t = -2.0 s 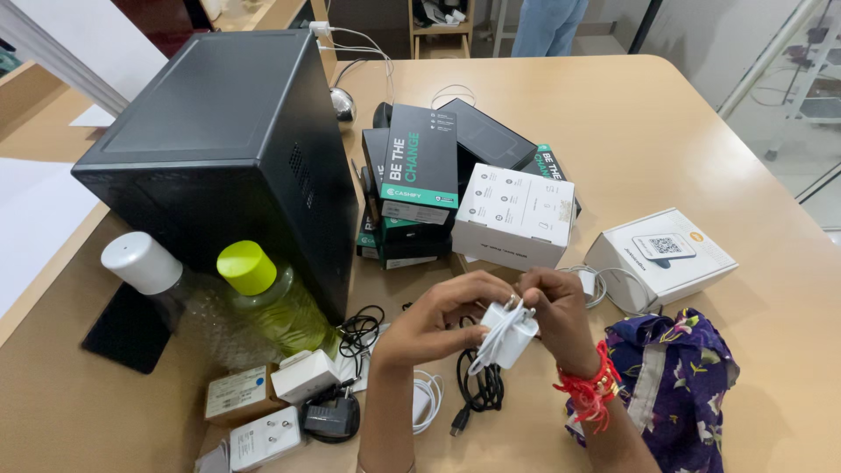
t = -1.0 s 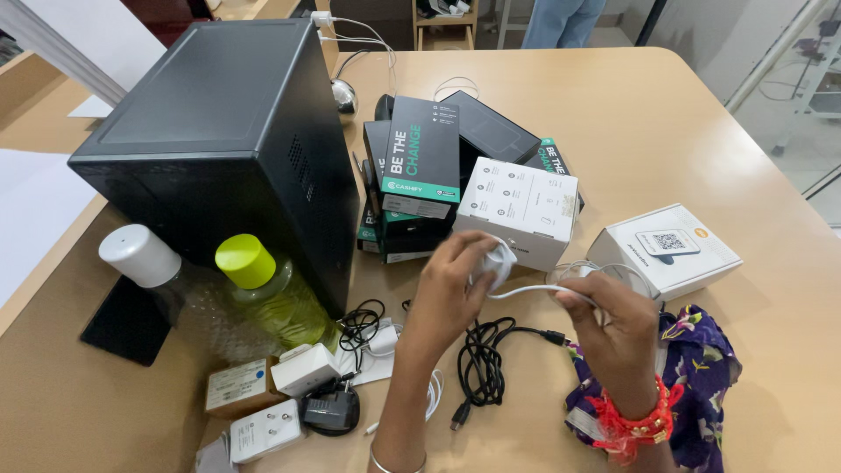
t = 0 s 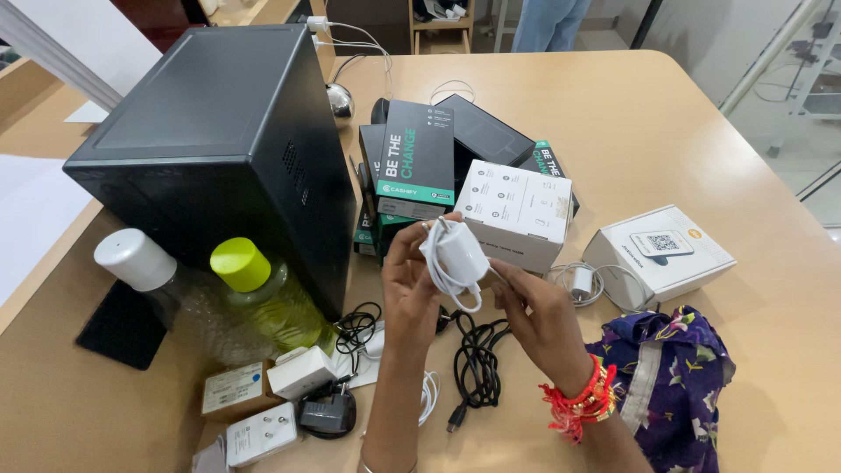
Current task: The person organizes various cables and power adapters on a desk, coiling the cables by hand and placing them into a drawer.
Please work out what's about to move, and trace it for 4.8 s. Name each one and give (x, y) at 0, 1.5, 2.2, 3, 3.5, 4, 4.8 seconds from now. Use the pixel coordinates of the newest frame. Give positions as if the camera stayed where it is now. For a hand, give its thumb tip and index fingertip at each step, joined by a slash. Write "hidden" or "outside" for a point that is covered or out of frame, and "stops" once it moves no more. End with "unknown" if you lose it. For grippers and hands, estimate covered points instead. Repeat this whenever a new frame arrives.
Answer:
white charger with wrapped cable: (456, 259) (498, 255) (508, 260) (517, 258) (504, 255) (509, 256) (587, 284)
left hand: (438, 266)/(437, 227) (496, 268)/(487, 226) (512, 274)/(503, 232) (522, 277)/(509, 229) (501, 265)/(493, 225) (515, 267)/(499, 225) (531, 280)/(529, 250)
right hand: (503, 288)/(492, 261) (527, 283)/(527, 271) (533, 275)/(538, 266) (544, 266)/(543, 255) (514, 277)/(521, 265) (526, 276)/(551, 258) (604, 287)/(615, 272)

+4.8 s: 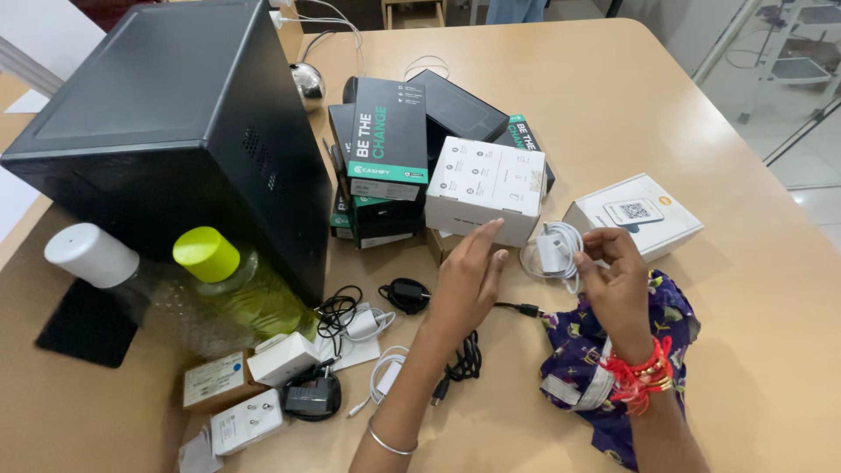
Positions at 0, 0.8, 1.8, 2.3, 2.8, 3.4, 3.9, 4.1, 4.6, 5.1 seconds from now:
white charger with wrapped cable: (557, 252) (517, 261) stops
thick black HDMI cable: (465, 356) (465, 356) (458, 338) (419, 310) (424, 315) (350, 309) (372, 317) (363, 310) (364, 296) (367, 300)
purple floral cloth: (611, 361) (611, 361) (551, 413) (593, 427) (486, 402) (516, 353) (410, 467) (436, 432) (447, 407) (446, 394)
left hand: (502, 250)/(499, 220) (446, 295)/(438, 273) (476, 372)/(457, 317) (427, 308)/(430, 284) (450, 326)/(436, 302) (347, 308)/(349, 295) (383, 303)/(379, 286) (406, 306)/(408, 291) (399, 318)/(394, 308) (387, 312)/(395, 309)
right hand: (575, 254)/(586, 239) (594, 249)/(598, 235) (551, 368)/(572, 365) (643, 350)/(638, 341) (473, 295)/(470, 282) (604, 248)/(596, 245) (624, 289)/(598, 261) (426, 314)/(429, 268) (431, 320)/(430, 294) (442, 310)/(442, 281)

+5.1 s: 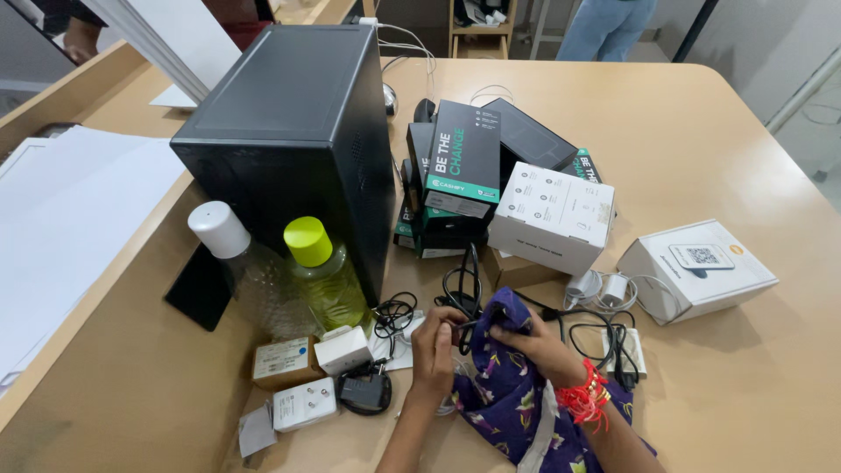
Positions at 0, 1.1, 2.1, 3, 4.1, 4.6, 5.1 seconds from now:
thick black HDMI cable: (460, 300) (447, 317) (526, 273) (504, 280) (495, 332) (517, 325) (520, 330)
purple floral cloth: (523, 394) (525, 400) (543, 385) (584, 364) (556, 405) (562, 401) (572, 396)
left hand: (451, 323)/(458, 321) (411, 314)/(415, 308) (432, 325)/(437, 333) (442, 309)/(459, 299) (354, 300)/(394, 301) (513, 311)/(504, 306) (509, 357)/(498, 355)
right hand: (498, 331)/(499, 304) (503, 366)/(480, 318) (546, 290)/(542, 290) (643, 320)/(634, 295) (544, 335)/(554, 325) (551, 327)/(547, 317) (549, 295)/(549, 286)

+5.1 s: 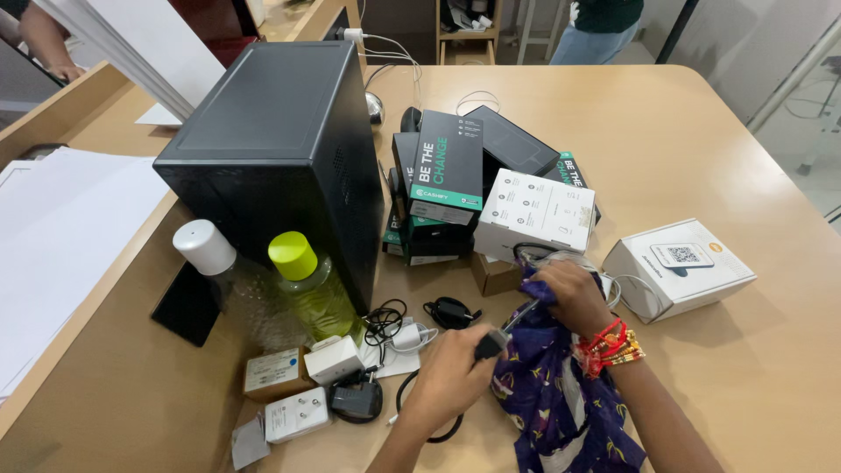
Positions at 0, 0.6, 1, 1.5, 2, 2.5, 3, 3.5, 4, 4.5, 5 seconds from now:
thick black HDMI cable: (506, 328) (440, 338) (457, 328) (487, 345) (499, 360) (477, 292) (428, 292) (250, 325) (522, 357) (442, 335) (496, 327)
purple floral cloth: (559, 392) (537, 386) (525, 397) (544, 403) (549, 385) (533, 396) (529, 403) (562, 391) (565, 405) (584, 379) (645, 372)
left hand: (495, 356)/(484, 354) (322, 408)/(348, 427) (478, 313)/(479, 313) (507, 334)/(494, 348) (489, 393)/(470, 418) (493, 321)/(486, 328) (425, 301)/(443, 325) (233, 349)/(258, 360) (552, 369)/(527, 374) (440, 322)/(449, 345) (514, 301)/(487, 293)
right hand: (534, 294)/(534, 285) (532, 299)/(538, 290) (516, 325)/(511, 304) (513, 325)/(515, 311) (542, 267)/(549, 263) (540, 284)/(538, 291) (499, 334)/(501, 330) (591, 310)/(593, 303) (548, 338)/(552, 314) (668, 315)/(668, 311) (671, 316)/(714, 279)

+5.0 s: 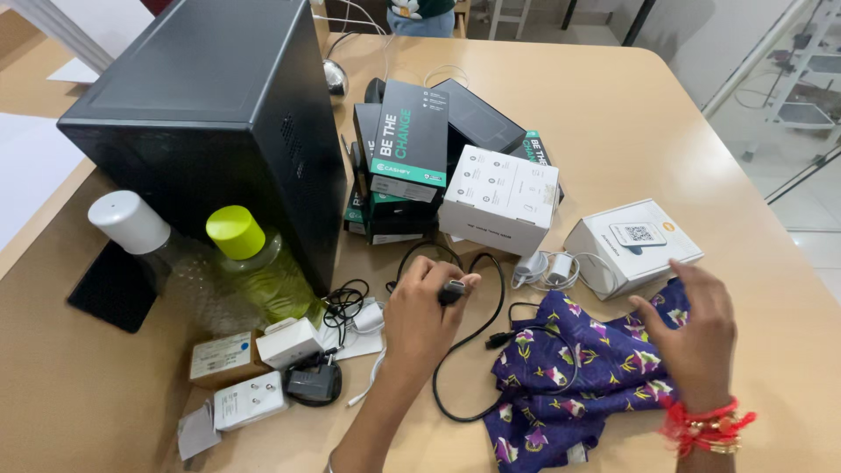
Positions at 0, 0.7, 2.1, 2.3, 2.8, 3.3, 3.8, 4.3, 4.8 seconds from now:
thick black HDMI cable: (460, 309) (469, 320) (471, 334) (460, 333) (459, 331) (390, 305) (389, 295) (484, 304) (500, 322)
left hand: (478, 281)/(451, 274) (490, 384)/(475, 350) (473, 307)/(476, 309) (487, 322)/(489, 356) (451, 314)/(455, 343) (363, 316)/(395, 328) (397, 260)/(408, 268) (495, 294)/(501, 330) (501, 292)/(501, 340)
right hand: (631, 294)/(673, 258) (491, 368)/(513, 354) (474, 305)/(494, 316) (472, 298)/(487, 305) (485, 273)/(469, 301) (415, 340)/(413, 338) (456, 342)/(464, 325) (503, 317)/(519, 286) (525, 307)/(520, 299)

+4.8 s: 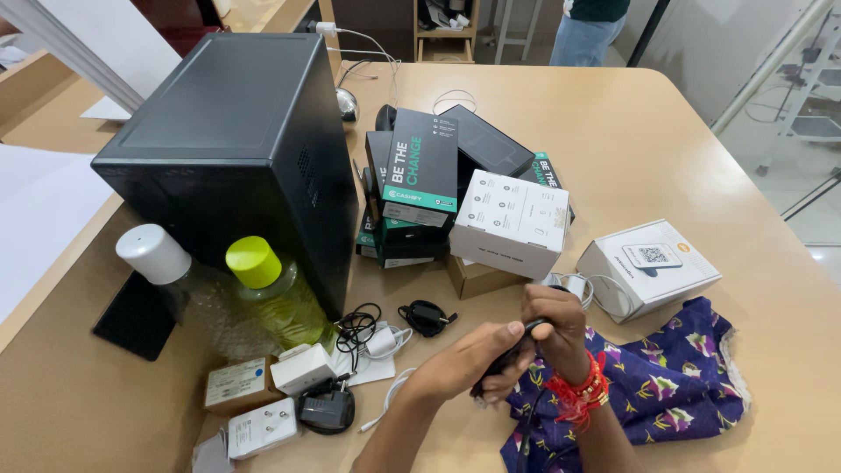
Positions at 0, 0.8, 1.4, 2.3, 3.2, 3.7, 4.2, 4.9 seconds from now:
thick black HDMI cable: (513, 351) (465, 311) (349, 310) (468, 319) (480, 318) (440, 297) (366, 287) (455, 287)
left hand: (513, 321)/(514, 370) (426, 299)/(449, 325) (321, 332)/(353, 336) (482, 310)/(476, 343) (470, 324)/(460, 343) (409, 269)/(415, 293) (345, 320)/(367, 322) (484, 292)/(469, 297)
right hand: (538, 337)/(533, 326) (496, 293)/(490, 289) (434, 375)/(428, 365) (484, 340)/(499, 322) (494, 316)/(492, 304) (472, 296)/(449, 304) (418, 348)/(426, 348) (535, 308)/(540, 306)

